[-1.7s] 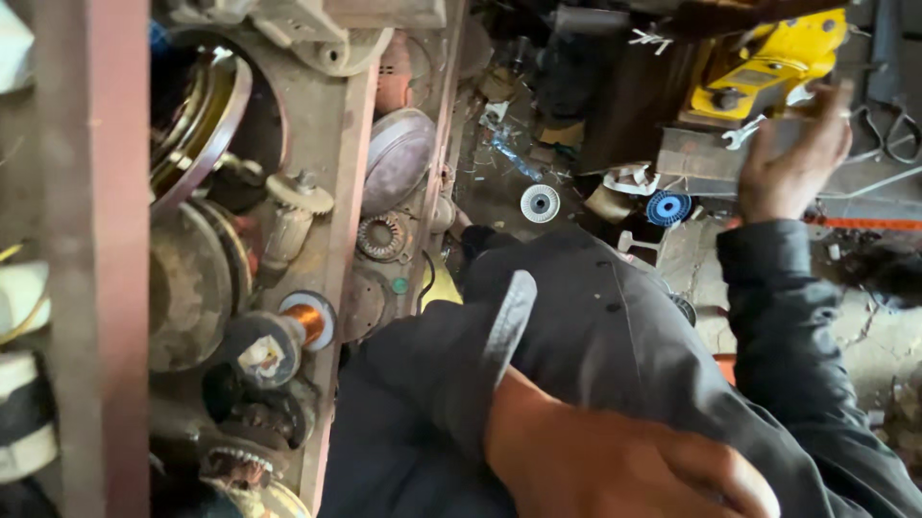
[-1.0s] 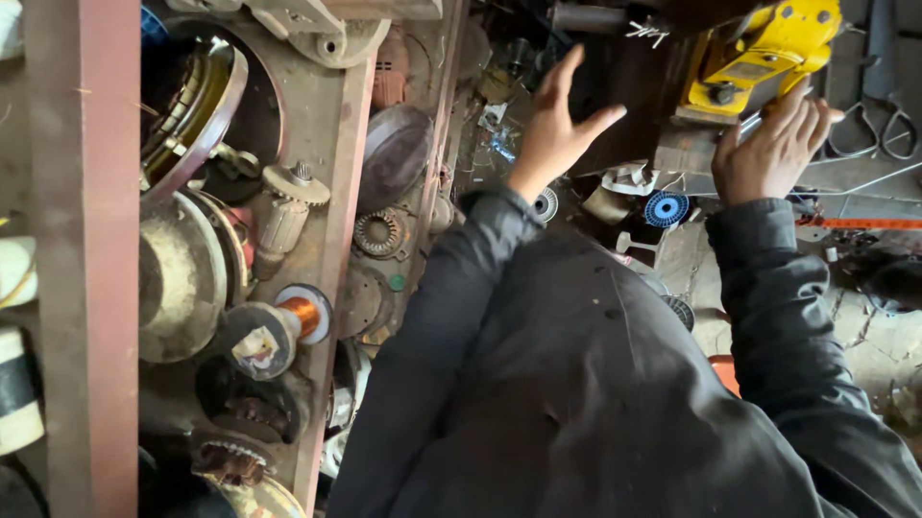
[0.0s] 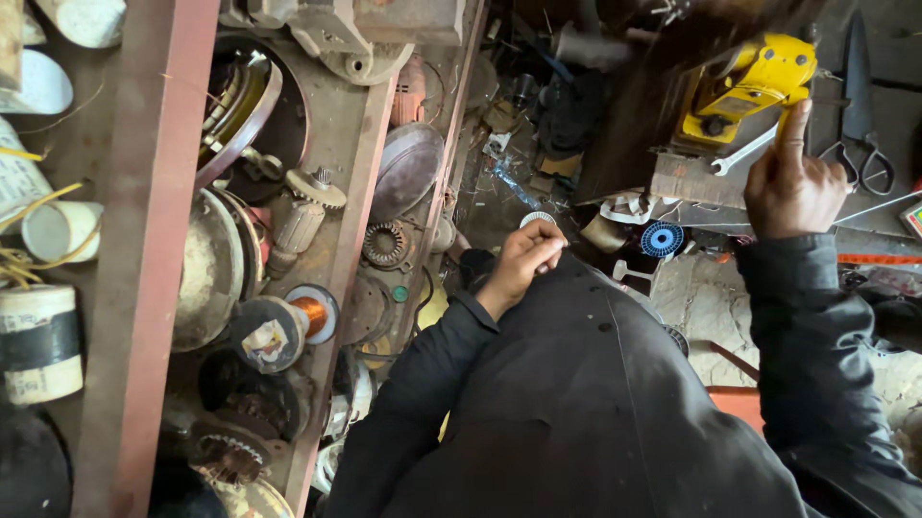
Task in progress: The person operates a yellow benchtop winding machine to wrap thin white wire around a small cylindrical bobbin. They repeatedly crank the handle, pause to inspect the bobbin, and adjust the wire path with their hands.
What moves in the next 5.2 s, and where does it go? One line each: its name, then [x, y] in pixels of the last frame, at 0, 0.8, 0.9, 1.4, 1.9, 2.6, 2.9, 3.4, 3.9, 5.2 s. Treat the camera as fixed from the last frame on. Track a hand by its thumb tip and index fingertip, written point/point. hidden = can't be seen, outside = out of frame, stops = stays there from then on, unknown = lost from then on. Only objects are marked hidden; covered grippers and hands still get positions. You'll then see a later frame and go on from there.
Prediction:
yellow crank handle with wooden grip: [789, 118] [852, 110] [873, 94] [841, 49] [778, 145] [834, 36] [782, 114] [880, 76] [776, 122] [888, 52]
winding form with copper coils: [677, 36] [661, 70] [670, 67] [672, 75] [653, 70] [654, 56] [663, 46] [659, 53] [663, 25] [649, 57]
thin copper wire: [573, 194] [574, 204] [574, 206] [574, 213] [573, 221] [580, 190] [583, 175] [586, 169] hidden hidden
left hand: [555, 240]/[560, 242] [555, 218]/[562, 222] [555, 216]/[562, 220] [551, 231]/[560, 235] [549, 234]/[559, 237] [559, 196]/[568, 203] [558, 200]/[566, 206] [563, 190]/[572, 196] [555, 202]/[564, 210] [559, 211]/[569, 219]
right hand: [786, 164]/[811, 112] [831, 93]/[846, 63] [848, 71]/[864, 47] [842, 28]/[847, 34] [805, 150]/[797, 171] [869, 3]/[873, 21] [791, 120]/[796, 131] outside [790, 119]/[790, 131] outside

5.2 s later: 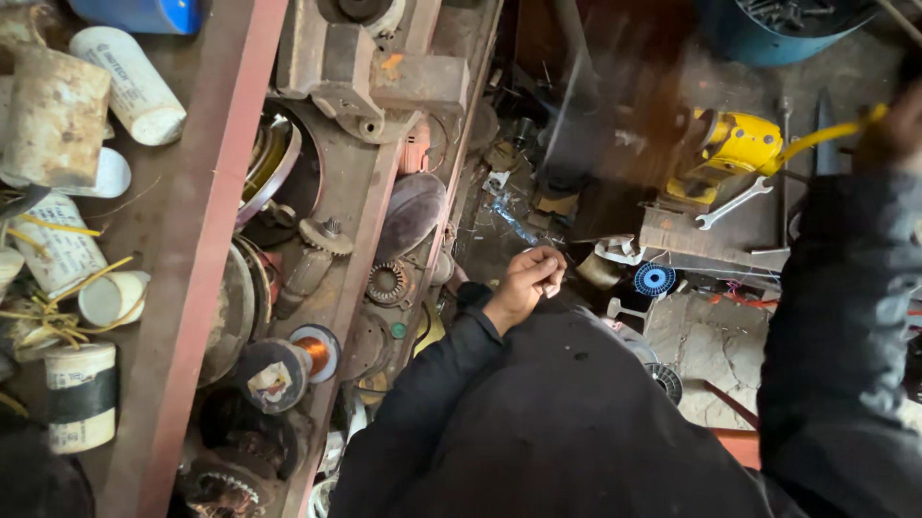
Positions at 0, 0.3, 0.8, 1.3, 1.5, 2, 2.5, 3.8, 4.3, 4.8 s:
yellow crank handle with wooden grip: [850, 127] [795, 160] [837, 140] [756, 200] [818, 192] [761, 172] [834, 118] [771, 211] [785, 140] [838, 166]
winding form with copper coils: [634, 122] [637, 118] [647, 107] [637, 115] [638, 117] [648, 103] [650, 131] [637, 115] [637, 113] [647, 112]
right hand: [921, 84]/[921, 73] [777, 137]/[784, 144] [893, 93]/[880, 89] [774, 211]/[768, 217] [894, 163]/[911, 158] [774, 175]/[770, 184] [864, 90]/[865, 97] [808, 216]/[801, 225] [796, 110]/[803, 121] [881, 135]/outside

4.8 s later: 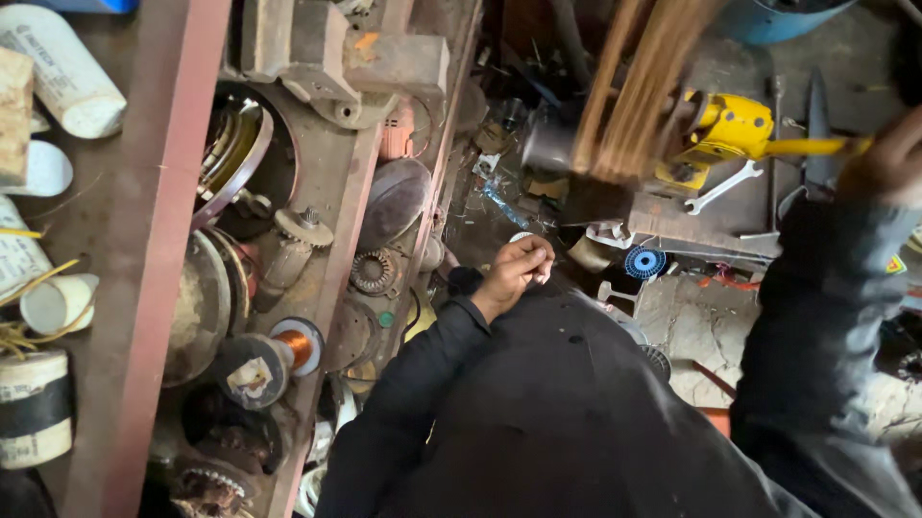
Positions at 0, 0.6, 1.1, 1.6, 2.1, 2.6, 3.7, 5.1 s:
yellow crank handle with wooden grip: [828, 145] [761, 186] [779, 108] [824, 137] [749, 177] [800, 89] [748, 180] [798, 118]
winding form with copper coils: [637, 89] [632, 96] [641, 91] [631, 104] [632, 94] [619, 103] [632, 94] [647, 96]
right hand: [873, 114]/outside [790, 189]/[783, 196] [780, 89]/[790, 99] [886, 97]/[868, 110] [767, 178]/[765, 185] [836, 54]/[845, 56] [767, 192]/[768, 198] [799, 97]/[802, 104]

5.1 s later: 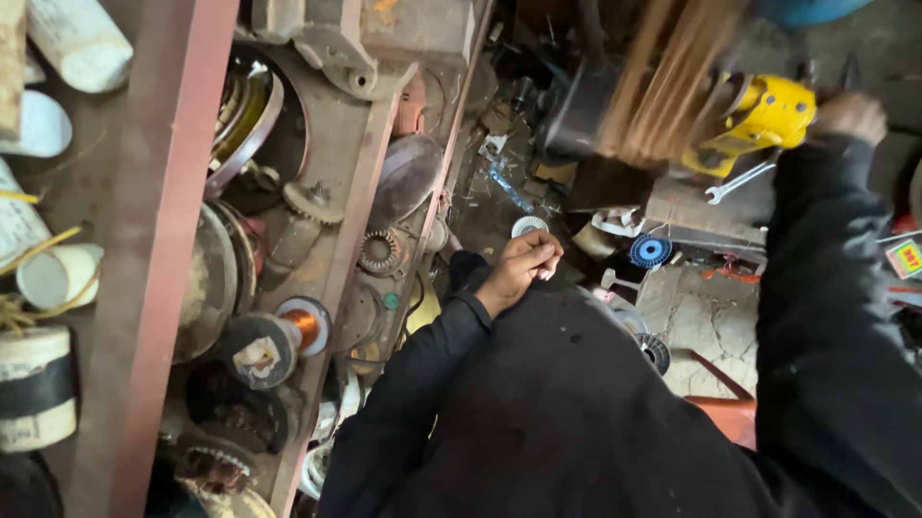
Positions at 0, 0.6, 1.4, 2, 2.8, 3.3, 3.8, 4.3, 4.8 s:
yellow crank handle with wooden grip: [821, 112] [880, 93] [867, 95] [826, 189] [772, 181] [867, 116] [811, 113] [780, 155] [776, 186]
winding form with copper coils: [666, 83] [662, 96] [645, 100] [655, 84] [643, 88] [647, 86] [627, 79] [630, 98] [641, 101]
thin copper wire: hidden hidden hidden hidden [575, 215] [575, 213] [572, 205] [569, 197] [575, 203]
left hand: [547, 247]/[557, 252] [554, 237]/[562, 242] [554, 233]/[561, 240] [552, 239]/[558, 246] [556, 237]/[562, 244] [554, 239]/[561, 245] [552, 232]/[558, 237] [555, 214]/[560, 218] [559, 220]/[566, 223]
right hand: [824, 90]/[827, 97] [890, 44]/[896, 54] [921, 61]/[918, 63] [864, 174]/[853, 181] [785, 173]/[778, 192] outside/[918, 90] [816, 81]/[812, 97] [781, 141]/[784, 161] [787, 218]/[798, 211]

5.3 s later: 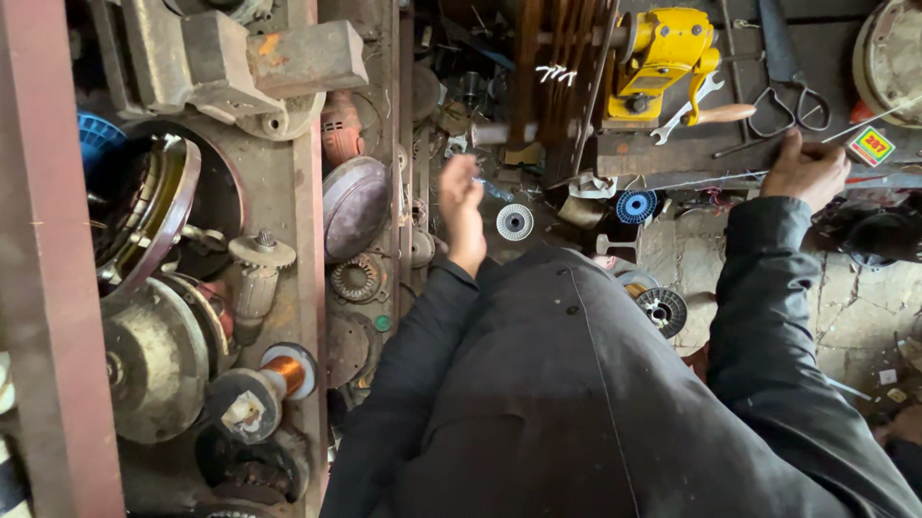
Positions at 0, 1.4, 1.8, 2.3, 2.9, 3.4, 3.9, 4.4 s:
long white string: [838, 135] [789, 179] [740, 177] [578, 60] [562, 46] [620, 148] [631, 194] [646, 179]
left hand: [479, 181]/[466, 156] [533, 90]/[523, 56] [517, 67]/[537, 62] [494, 38]/[538, 67] [490, 37]/[552, 50] [493, 52]/[540, 57] [497, 98]/[493, 53] [493, 104]/[490, 56]
right hand: [790, 136]/[805, 152] [729, 192]/[720, 196] [601, 225]/[601, 219] [600, 47]/[561, 52] [538, 39]/[504, 72] [564, 158]/[541, 183] [707, 203]/[671, 206] [526, 98]/[532, 75]

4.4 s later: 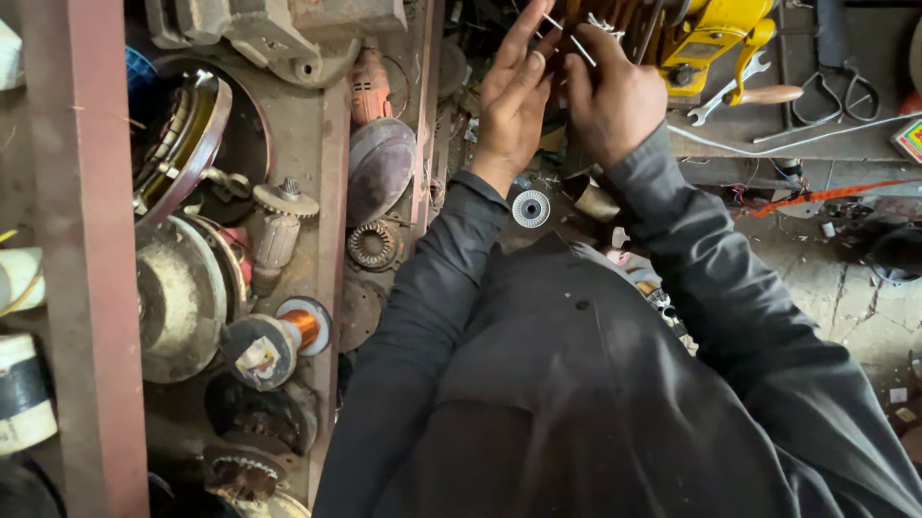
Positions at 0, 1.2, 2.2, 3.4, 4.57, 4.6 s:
winding form with copper coils: [605, 29] [614, 4] stops
long white string: [699, 138] [669, 94] [669, 82] [547, 86] [645, 106] [646, 107]
left hand: [536, 60]/[537, 10] [578, 70]/[582, 64] [558, 87]/[549, 79] [485, 60]/[471, 70] [553, 44]/[546, 37] [556, 45]/[548, 40]
right hand: [572, 56]/[580, 32] [578, 116]/[578, 100] [570, 93]/[579, 75] [589, 69]/[564, 52] [580, 79]/[582, 60] [573, 70]/[583, 57]

